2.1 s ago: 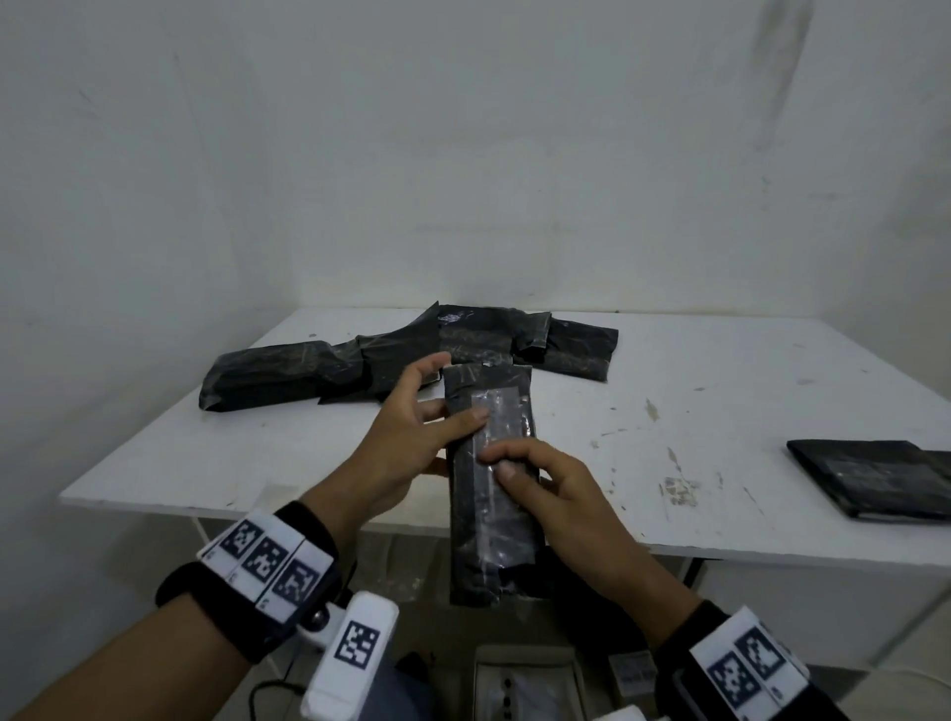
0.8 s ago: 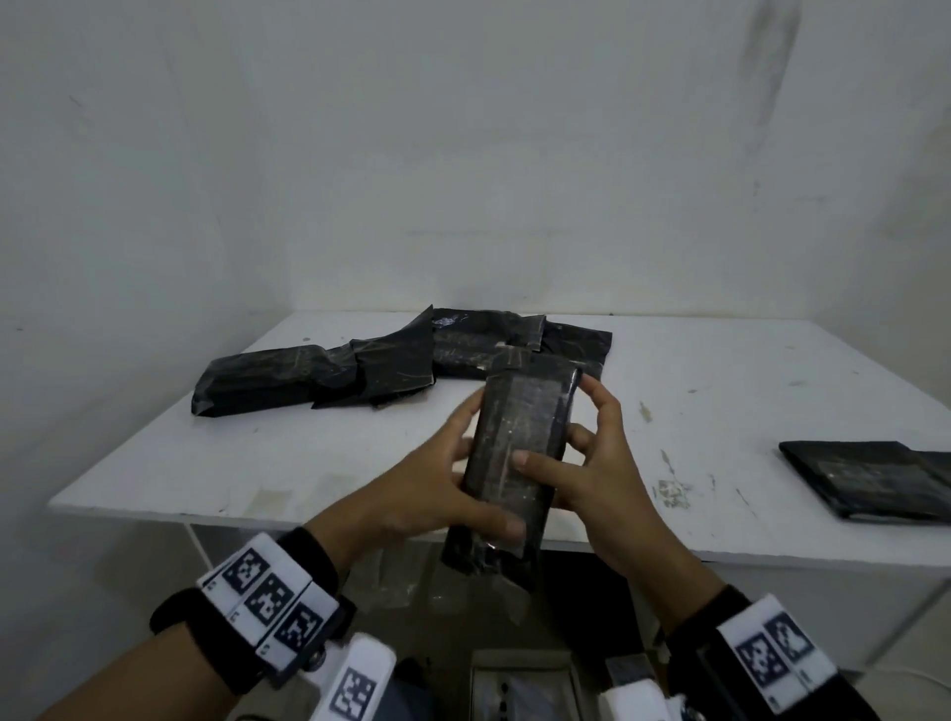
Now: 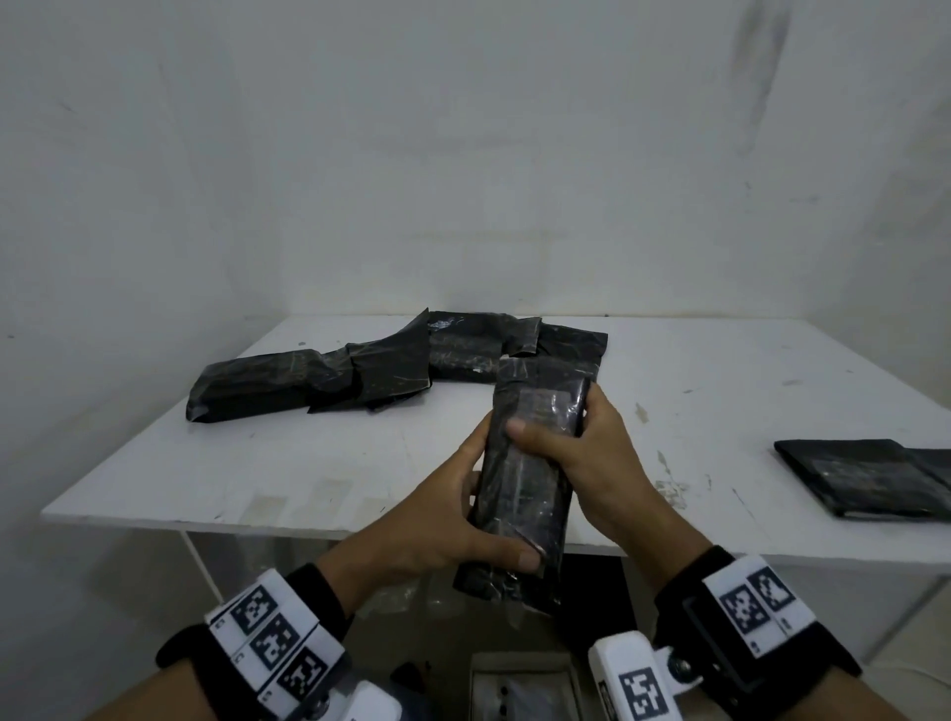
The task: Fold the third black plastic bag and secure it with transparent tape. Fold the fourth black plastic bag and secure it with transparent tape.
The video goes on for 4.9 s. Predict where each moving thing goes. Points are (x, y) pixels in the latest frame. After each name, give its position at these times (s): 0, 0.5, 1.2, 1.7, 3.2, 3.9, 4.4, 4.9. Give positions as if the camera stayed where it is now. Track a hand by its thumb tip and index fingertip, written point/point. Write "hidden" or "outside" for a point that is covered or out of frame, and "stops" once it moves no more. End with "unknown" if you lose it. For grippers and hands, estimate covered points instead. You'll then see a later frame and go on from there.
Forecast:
black plastic bag: (525, 479) (515, 451) (564, 484) (607, 482) (851, 427) stops
left hand: (538, 558)/(519, 402) (545, 493)/(500, 379) (575, 561)/(543, 398) (616, 552)/(584, 405) (805, 415)/(808, 414) (843, 424)/(818, 411) (659, 386)/(639, 359) (553, 366)/(547, 338)
right hand: (509, 430)/(538, 387) (534, 414)/(559, 375) (593, 417)/(590, 390) (629, 446)/(639, 413) (926, 427)/(941, 426) (881, 409)/(878, 398) (754, 364)/(750, 368) (581, 371)/(583, 374)

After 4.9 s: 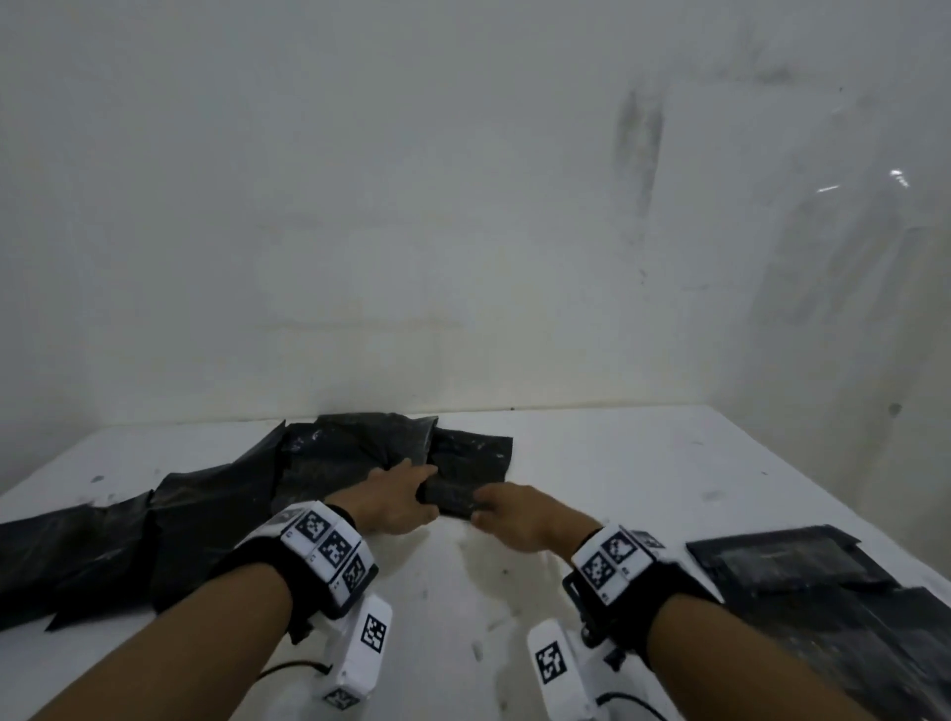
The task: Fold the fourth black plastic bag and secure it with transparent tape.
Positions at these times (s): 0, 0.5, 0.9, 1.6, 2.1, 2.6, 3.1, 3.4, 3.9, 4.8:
black plastic bag: (468, 468) (470, 475) (491, 520) (498, 603) (480, 609) (457, 595) (447, 594) (444, 587) (446, 592) (446, 637)
left hand: (438, 508)/(433, 463) (434, 512)/(427, 486) (448, 528)/(430, 508) (453, 641)/(403, 556) (415, 620)/(404, 583) (365, 606)/(368, 584) (339, 591)/(340, 592) (331, 559)/(343, 577) (338, 588)/(343, 592) (339, 646)/(333, 592)
right hand: (473, 514)/(479, 512) (459, 530)/(464, 503) (518, 584)/(542, 595) (565, 631)/(577, 588) (565, 618)/(561, 582) (541, 595)/(548, 594) (541, 573)/(540, 594) (546, 552)/(535, 578) (551, 553)/(536, 571) (540, 660)/(549, 582)

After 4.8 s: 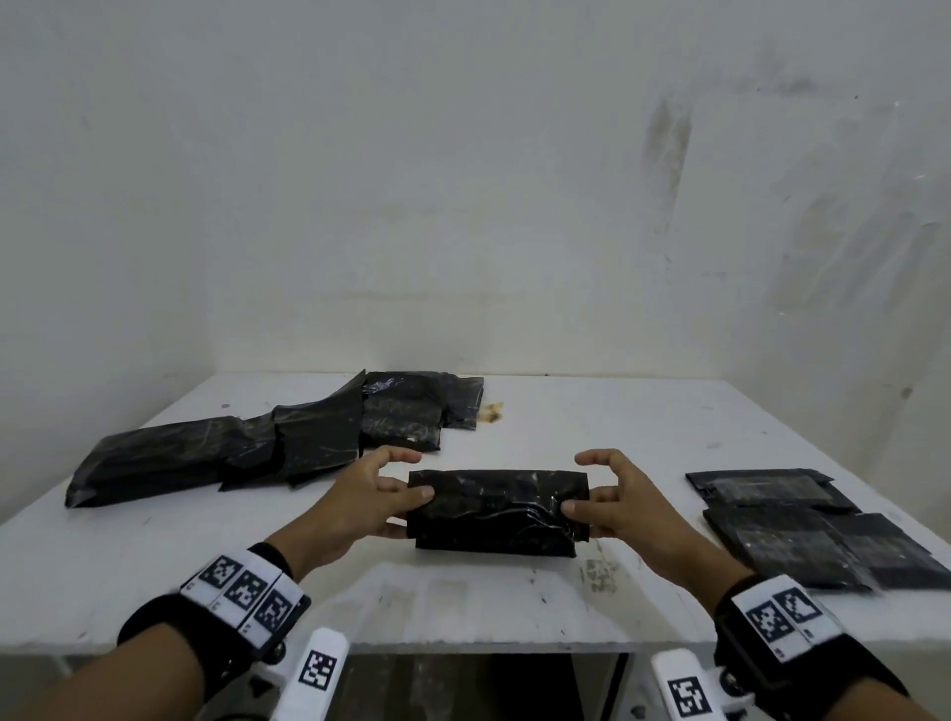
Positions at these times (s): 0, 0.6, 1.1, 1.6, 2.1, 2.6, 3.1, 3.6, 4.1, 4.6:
black plastic bag: (496, 510) (495, 505) (504, 467) (463, 438) (456, 456) (433, 437) (424, 455) (408, 509) (371, 568) (383, 565)
left hand: (432, 488)/(425, 461) (431, 485)/(424, 479) (465, 446)/(463, 415) (445, 442)/(436, 393) (436, 470)/(422, 416) (418, 465)/(406, 383) (402, 466)/(395, 393) (388, 512)/(381, 428) (349, 452)/(326, 426) (359, 572)/(358, 486)
right hand: (565, 509)/(573, 466) (557, 501)/(561, 486) (543, 401)/(514, 385) (474, 406)/(510, 355) (459, 409)/(453, 371) (436, 456)/(440, 389) (429, 499)/(434, 414) (419, 579)/(418, 467) (386, 644)/(370, 567) (398, 627)/(399, 547)

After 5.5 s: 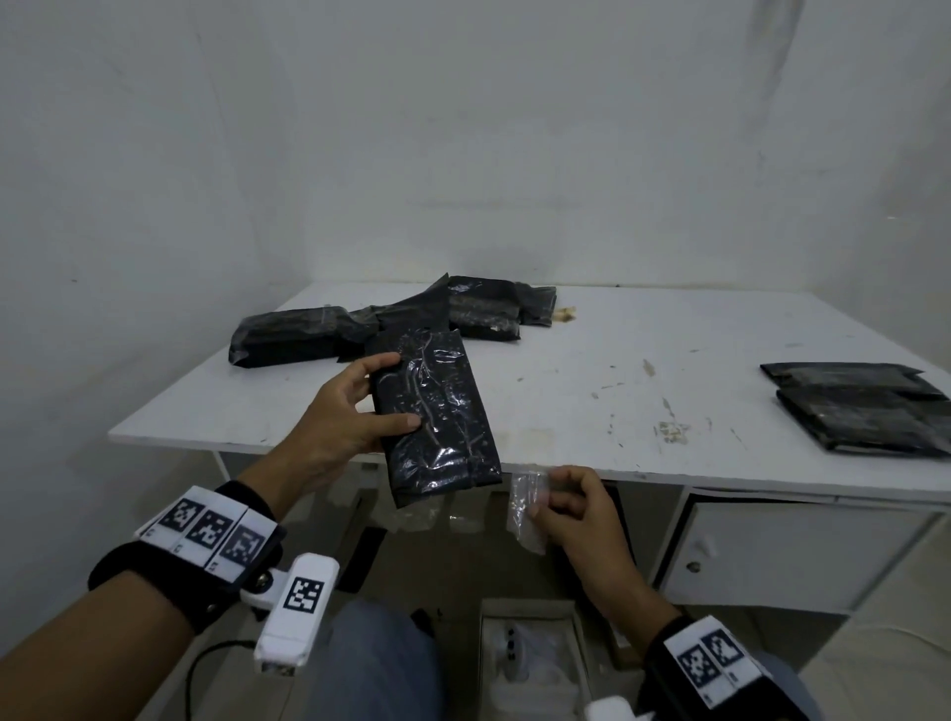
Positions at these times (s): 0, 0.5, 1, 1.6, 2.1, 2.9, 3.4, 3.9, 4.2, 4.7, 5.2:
black plastic bag: (432, 416) (437, 415) (442, 402) (465, 381) (465, 380) (474, 382) (488, 396) (492, 372) (504, 366) (507, 369) (516, 398)
strip of transparent tape: (526, 505) (533, 477) (558, 397) (476, 360) (477, 367) (489, 377) (504, 396) (497, 372) (508, 365) (511, 371) (524, 397)
left hand: (419, 423)/(404, 359) (420, 417)/(418, 352) (427, 405)/(426, 344) (448, 390)/(443, 322) (450, 389)/(445, 321) (460, 392)/(455, 322) (471, 403)/(472, 330) (521, 421)/(480, 317) (532, 460)/(493, 326) (522, 473)/(478, 324) (525, 405)/(476, 306)
right hand: (530, 510)/(548, 480) (538, 481)/(537, 457) (551, 393)/(544, 370) (480, 398)/(493, 318) (483, 406)/(490, 326) (484, 418)/(488, 339) (494, 349)/(490, 314) (506, 324)/(500, 292) (519, 318)/(514, 288) (522, 320)/(515, 289) (536, 327)/(534, 308)

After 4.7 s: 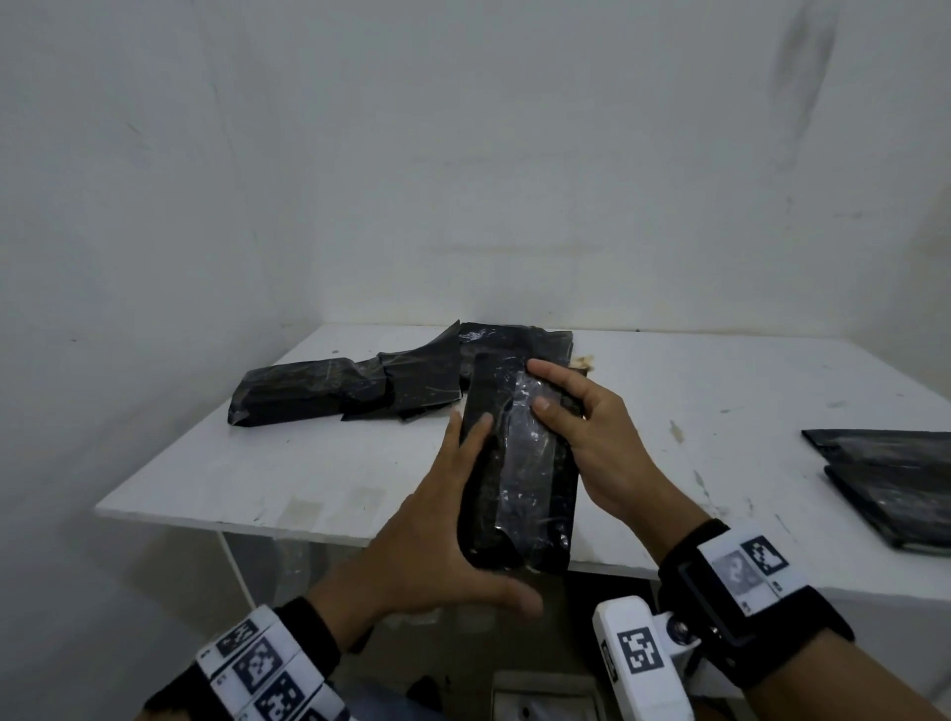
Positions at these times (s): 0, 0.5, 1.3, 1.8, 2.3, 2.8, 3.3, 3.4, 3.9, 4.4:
black plastic bag: (522, 462) (533, 490) (614, 500) (630, 503) (633, 505) (631, 508) (627, 512) (625, 513) (627, 509) (626, 468)
strip of transparent tape: (526, 464) (541, 488) (600, 491) (613, 485) (619, 495) (618, 500) (613, 495) (612, 494) (615, 507) (617, 470)
left hand: (540, 599)/(489, 413) (543, 502)/(488, 382) (604, 501)/(590, 485) (597, 503)/(590, 458) (613, 494)/(615, 466) (602, 471)/(601, 442) (581, 474)/(567, 438) (582, 470)/(570, 437) (594, 474)/(561, 462) (589, 454)/(550, 402)
right hand: (538, 401)/(531, 364) (554, 407)/(551, 384) (609, 474)/(603, 456) (616, 543)/(611, 497) (617, 539)/(620, 499) (608, 571)/(619, 506) (610, 583)/(617, 511) (614, 593)/(616, 517) (632, 494)/(648, 480) (643, 485)/(640, 462)

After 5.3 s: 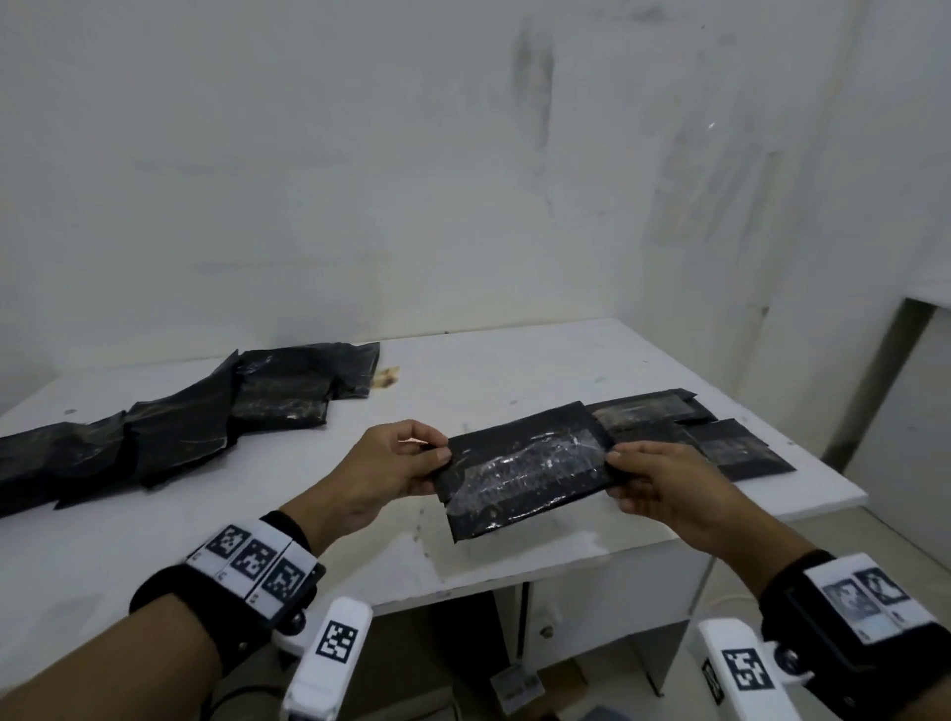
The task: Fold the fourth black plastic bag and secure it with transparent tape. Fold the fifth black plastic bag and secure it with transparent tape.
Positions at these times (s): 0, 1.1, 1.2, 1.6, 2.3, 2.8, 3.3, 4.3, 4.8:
black plastic bag: (526, 470) (637, 409) (638, 410) (633, 407) (626, 405) (635, 395) stops
strip of transparent tape: (526, 474) (644, 404) (645, 404) (640, 403) (629, 401) hidden hidden hidden hidden
grayish black plastic bag: (351, 369) (351, 369) (351, 369) (351, 369) (351, 369) (351, 369) (351, 369) (406, 384) (431, 397)
black plastic bag: (282, 389) (282, 389) (282, 389) (282, 389) (282, 389) (282, 389) (282, 389) (315, 394) (331, 406)
left hand: (445, 454)/(445, 446) (599, 412)/(592, 393) (600, 410)/(596, 393) (638, 430)/(628, 402) (607, 391)/(596, 371) (389, 408)/(381, 396) (303, 425)/(301, 386) (325, 420)/(340, 398) (323, 447)/(341, 420)
right hand: (609, 459)/(604, 458) (711, 400)/(700, 392) (717, 400)/(703, 391) (653, 412)/(646, 392) (635, 378)/(633, 369) (480, 396)/(484, 392) (360, 396)/(361, 382) (446, 393)/(428, 402) (478, 399)/(480, 397)

